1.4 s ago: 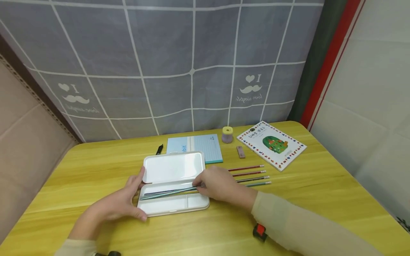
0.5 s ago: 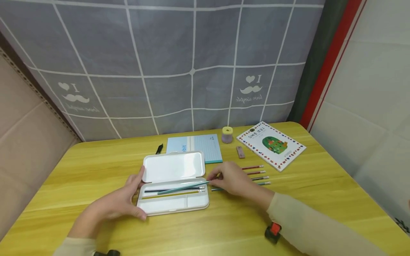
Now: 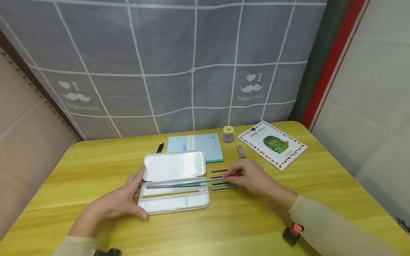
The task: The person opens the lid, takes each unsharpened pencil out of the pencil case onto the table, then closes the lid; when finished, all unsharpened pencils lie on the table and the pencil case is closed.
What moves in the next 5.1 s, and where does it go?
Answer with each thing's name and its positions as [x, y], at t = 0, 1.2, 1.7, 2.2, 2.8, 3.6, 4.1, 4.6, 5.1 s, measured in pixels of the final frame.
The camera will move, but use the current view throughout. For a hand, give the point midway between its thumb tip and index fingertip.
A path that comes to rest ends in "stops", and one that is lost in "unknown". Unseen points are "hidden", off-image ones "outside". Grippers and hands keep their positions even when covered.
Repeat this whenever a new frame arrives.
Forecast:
teal striped pencil: [201, 181] [236, 187] [239, 191] stops
right hand: [226, 180] [263, 185] [265, 188] [264, 191] [254, 185] [201, 185] [194, 187] [192, 187] [197, 185]

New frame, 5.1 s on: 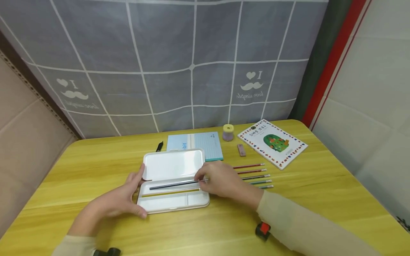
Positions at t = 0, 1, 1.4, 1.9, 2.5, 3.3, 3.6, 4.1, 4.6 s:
dark blue striped pencil: [179, 184] [193, 184] [214, 187] [229, 193] [242, 196] stops
right hand: [197, 184] [220, 182] [240, 186] [255, 192] [269, 195] [265, 194] [243, 185] [198, 188] [195, 189]

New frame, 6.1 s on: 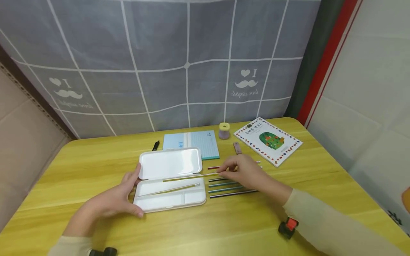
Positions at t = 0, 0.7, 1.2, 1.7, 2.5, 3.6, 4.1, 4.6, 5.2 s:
yellow striped pencil: [192, 177] [226, 186] [237, 201] stops
yellow striped pencil: [169, 191] [169, 191] [169, 191] [169, 191] [169, 191] [169, 190] [183, 184] [217, 195] [234, 208]
right hand: [218, 175] [254, 187] [264, 199] [263, 199] [223, 183] [190, 188] [209, 183] [245, 196] [261, 207]

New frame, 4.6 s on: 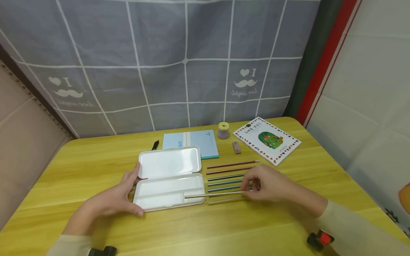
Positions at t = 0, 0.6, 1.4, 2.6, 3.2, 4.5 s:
white plastic pencil case: [169, 179] [169, 179] [169, 179] [169, 179] [168, 180] [168, 191]
yellow striped pencil: [216, 194] [233, 206] [239, 206] stops
right hand: [244, 195] [260, 206] [265, 206] [201, 161] [199, 164] [203, 204]

